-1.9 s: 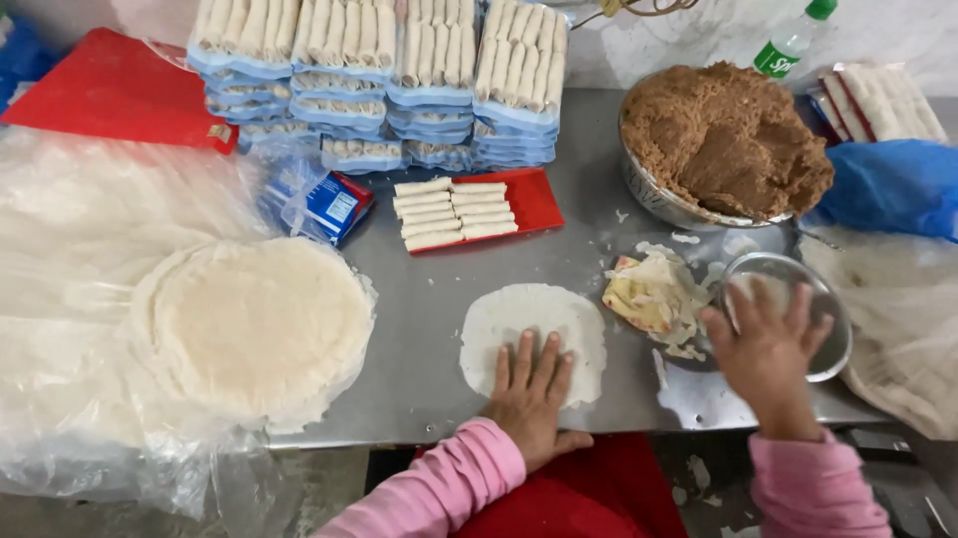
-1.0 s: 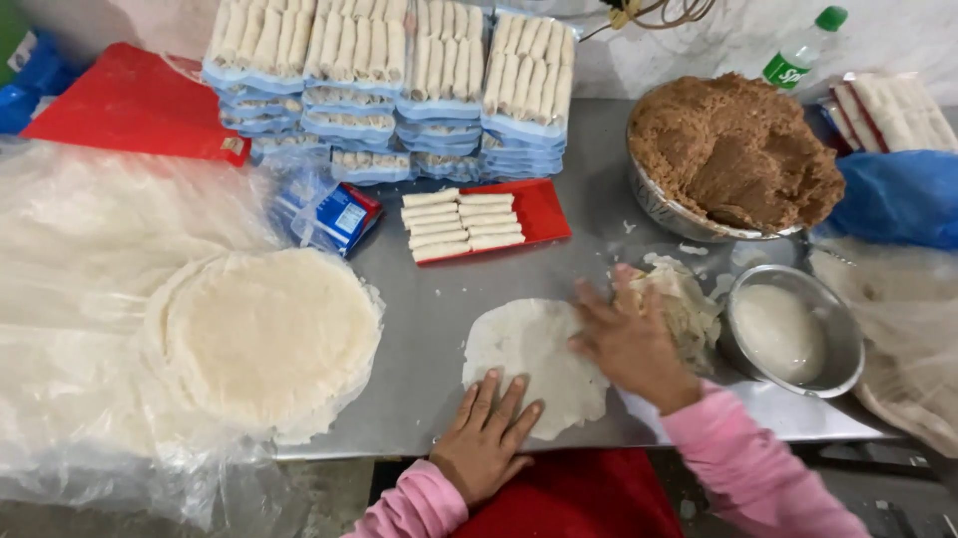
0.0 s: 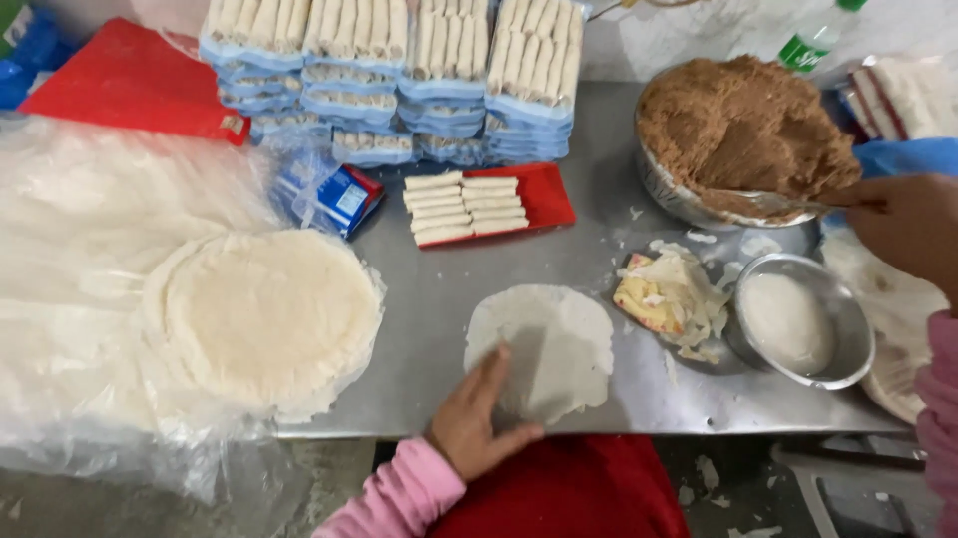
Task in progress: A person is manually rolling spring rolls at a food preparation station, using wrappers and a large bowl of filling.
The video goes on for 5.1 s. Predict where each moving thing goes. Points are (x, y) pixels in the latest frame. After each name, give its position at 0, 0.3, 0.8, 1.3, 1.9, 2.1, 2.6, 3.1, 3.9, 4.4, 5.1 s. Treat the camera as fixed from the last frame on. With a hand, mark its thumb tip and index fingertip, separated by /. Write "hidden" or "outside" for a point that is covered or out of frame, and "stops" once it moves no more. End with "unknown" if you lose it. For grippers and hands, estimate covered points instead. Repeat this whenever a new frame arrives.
round wrapper rolled into a spring roll: (539, 353) (539, 353) (539, 353) (539, 353) (546, 338) (547, 320) (539, 330) (540, 343) (531, 358) (530, 348) (513, 353)
metal fork: (784, 202) (571, 367) (588, 352) (566, 345) (742, 255) (813, 219) stops
left hand: (539, 433)/(508, 353) (557, 385)/(555, 348) (540, 403)/(493, 329) (542, 404)/(497, 332) (524, 361)/(518, 359) (520, 321)/(516, 302) (499, 347)/(497, 337) (493, 365)/(495, 359) (540, 414)/(544, 382) stops
right hand: (843, 211)/(824, 203) (625, 362)/(588, 354) (648, 352)/(623, 346) (628, 353)/(607, 342) (760, 224)/(726, 205) (576, 304)/(571, 303) (575, 354)/(578, 348) (610, 362)/(601, 371) (712, 323)/(719, 300) (554, 366)/(537, 318) (517, 369)/(492, 328)

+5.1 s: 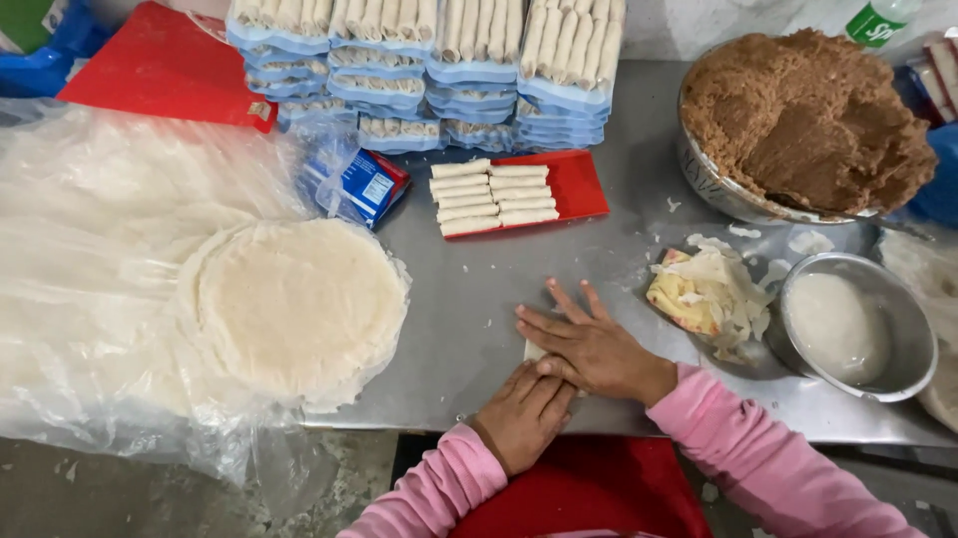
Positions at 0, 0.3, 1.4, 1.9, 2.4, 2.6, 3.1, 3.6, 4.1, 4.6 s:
round wrapper rolled into a spring roll: (539, 353) (555, 350) (560, 328) (564, 301) (558, 308) (558, 294) (604, 265) (554, 232) hidden hidden
small red plastic tray: (539, 190) (539, 190) (539, 190) (539, 190) (539, 190) (539, 190) (540, 201) (547, 265) (545, 260) (545, 269)
batch of spring rolls: (493, 196) (493, 196) (493, 196) (493, 196) (493, 196) (493, 196) (489, 206) (501, 264) (475, 260) (489, 273)
left hand: (565, 410)/(576, 383) (584, 430)/(570, 360) (549, 325)/(541, 309) (544, 308)/(549, 289) (532, 310)/(540, 287) (529, 291)/(543, 264) (568, 239)/(528, 178) (518, 307)/(470, 223) (481, 260)/(434, 214) (381, 196)/(369, 189)
right hand: (542, 366)/(517, 323) (589, 376)/(589, 336) (573, 327)/(580, 324) (577, 309)/(570, 293) (574, 326)/(562, 297) (588, 303)/(571, 281) (632, 282)/(616, 261) (583, 235)/(560, 223) (489, 303)/(492, 232) (485, 330)/(486, 239)

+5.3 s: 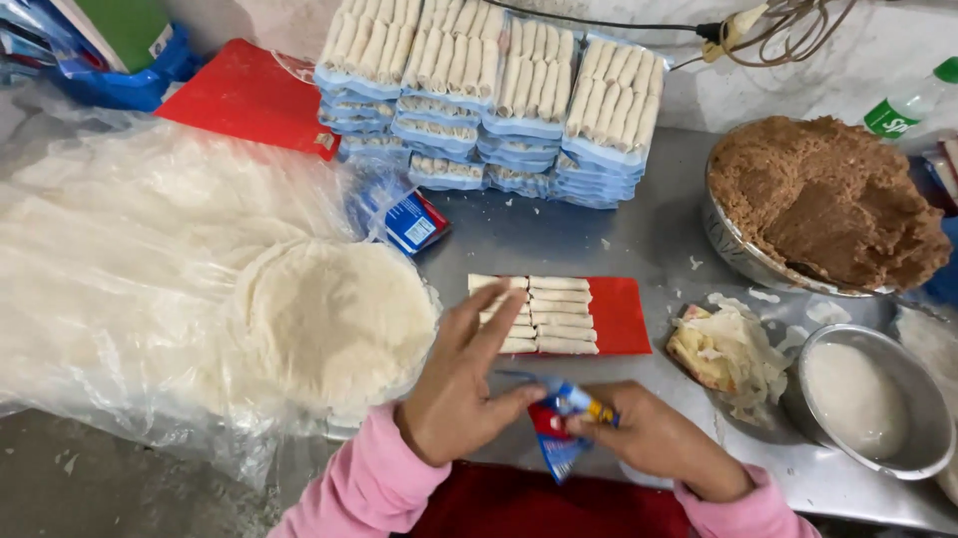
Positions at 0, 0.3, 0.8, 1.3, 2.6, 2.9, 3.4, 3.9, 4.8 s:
small red plastic tray: (576, 315) (576, 315) (576, 315) (574, 339) (596, 418) (611, 426) (631, 381) (609, 409) (646, 421)
batch of spring rolls: (533, 315) (533, 315) (533, 315) (518, 332) (540, 407) (558, 401) (560, 361) (583, 403) (570, 405)
blue printed lumpia pouch: (563, 423) (560, 453) (487, 428) (389, 246) (439, 310) (458, 327) (476, 322) (469, 371) (541, 387)
left hand: (542, 393)/(529, 313) (503, 395)/(468, 416) (441, 392)/(401, 417) (437, 297)/(438, 293) (466, 381)/(478, 352) (488, 403)/(504, 362) (551, 371)/(546, 315) (526, 450)/(557, 340) (578, 466)/(588, 359)
right hand: (565, 420)/(563, 419) (576, 418)/(572, 416) (523, 414)/(504, 354) (530, 384)/(524, 293) (546, 468)/(537, 378) (566, 462)/(558, 372) (559, 430)/(570, 324) (620, 458)/(619, 368) (700, 480)/(699, 455)

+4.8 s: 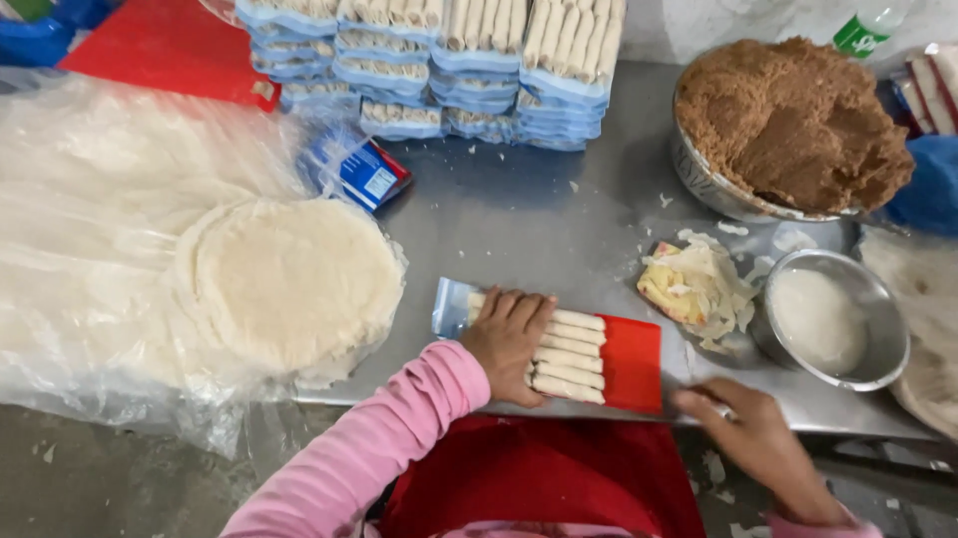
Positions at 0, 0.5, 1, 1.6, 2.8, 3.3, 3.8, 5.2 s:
small red plastic tray: (617, 363) (665, 336) (708, 52) (533, 233) (529, 184) stops
batch of spring rolls: (542, 353) (529, 326) (488, 290) (459, 302) outside outside outside outside
blue printed lumpia pouch: (512, 338) (523, 325) (489, 290) (460, 301) outside outside outside outside
left hand: (552, 412)/(558, 307) (648, 411)/(642, 288) (495, 302)/(476, 239) (450, 312)/(482, 273) (535, 41)/(448, 36) (504, 55)/outside (460, 138)/(396, 63) (379, 308)/(373, 282)
right hand: (670, 415)/(669, 392) (653, 321)/(664, 334) (679, 164)/(676, 113) (509, 275)/(507, 266) (563, 319)/(577, 273) (564, 316)/(575, 272) (564, 315)/(573, 273) (536, 280)/(534, 236)

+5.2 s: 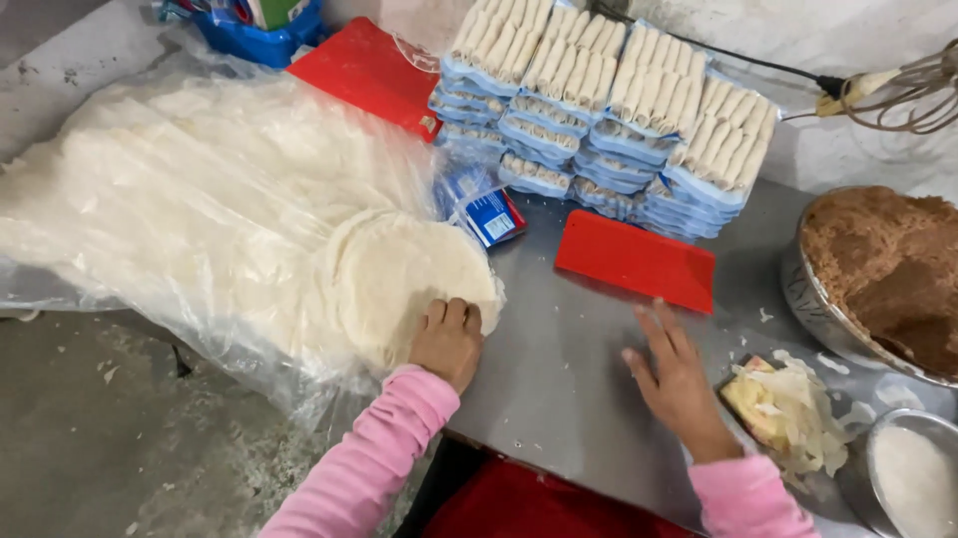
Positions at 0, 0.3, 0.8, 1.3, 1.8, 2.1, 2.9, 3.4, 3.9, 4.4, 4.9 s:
bunch of round wrappers: (416, 290) (413, 286) (422, 300) (536, 275) (567, 348) (530, 293) (443, 279) (443, 279) (443, 279) (546, 316) (443, 289)
single thin round wrapper: hidden hidden hidden hidden hidden hidden hidden hidden hidden (680, 353) (770, 420)
left hand: (471, 335)/(470, 310) (458, 306)/(458, 306) (377, 281)/(355, 242) (537, 329)/(548, 289) (607, 382)/(577, 320) (486, 295)/(489, 291) (616, 366)/(616, 357) (641, 395)/(640, 382) (607, 355)/(605, 359) (506, 296)/(506, 297) (627, 417)/(597, 328)
right hand: (631, 353)/(639, 311) (658, 403)/(658, 369) (675, 421)/(668, 397) (628, 408)/(606, 387) (614, 381)/(600, 361) (700, 395)/(694, 387) (601, 397)/(625, 359) (656, 368)/(657, 360) (658, 388)/(658, 380) (739, 385)/(731, 369) (737, 365)/(738, 347)

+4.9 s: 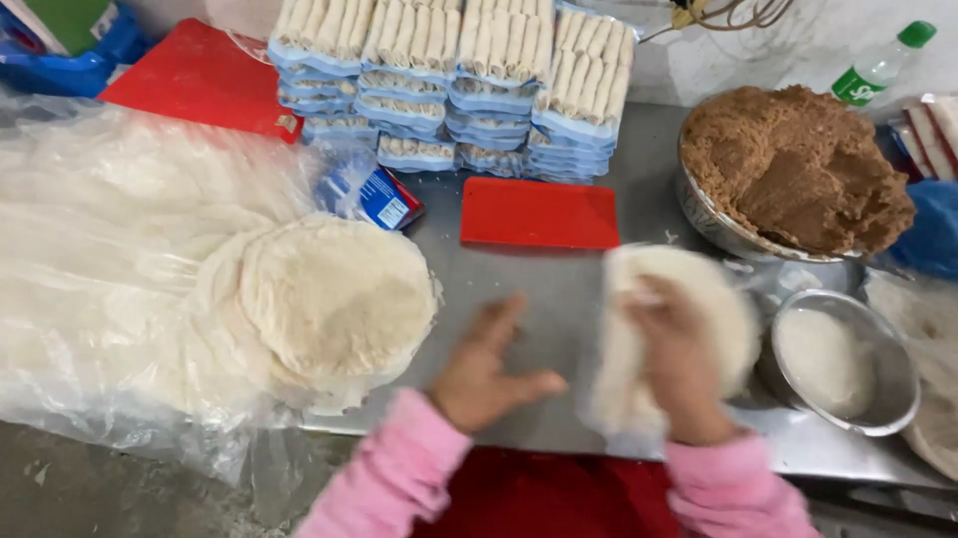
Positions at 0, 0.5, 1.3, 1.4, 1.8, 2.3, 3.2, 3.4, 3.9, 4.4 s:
metal fork: hidden hidden hidden hidden hidden (859, 255) hidden hidden (861, 235) (592, 363)
single thin round wrapper: (674, 338) (594, 345) (586, 331) (572, 289) (556, 339) (550, 350) stops
left hand: (545, 372)/(504, 292) (471, 307)/(487, 292) (560, 303)/(564, 267) (557, 264)/(559, 241) (523, 398)/(551, 383) (552, 459)/(573, 402) (556, 456)/(573, 418) (555, 456)/(570, 419) (568, 460)/(557, 426) (563, 396)/(557, 344)
right hand: (630, 294)/(629, 276) (608, 310)/(608, 305) (619, 296)/(617, 284) (637, 272)/(635, 255) (744, 340)/(745, 326) (584, 362)/(594, 298) (800, 281)/(782, 248) (849, 260)/(851, 260) (914, 239)/(890, 224) (656, 370)/(625, 363)

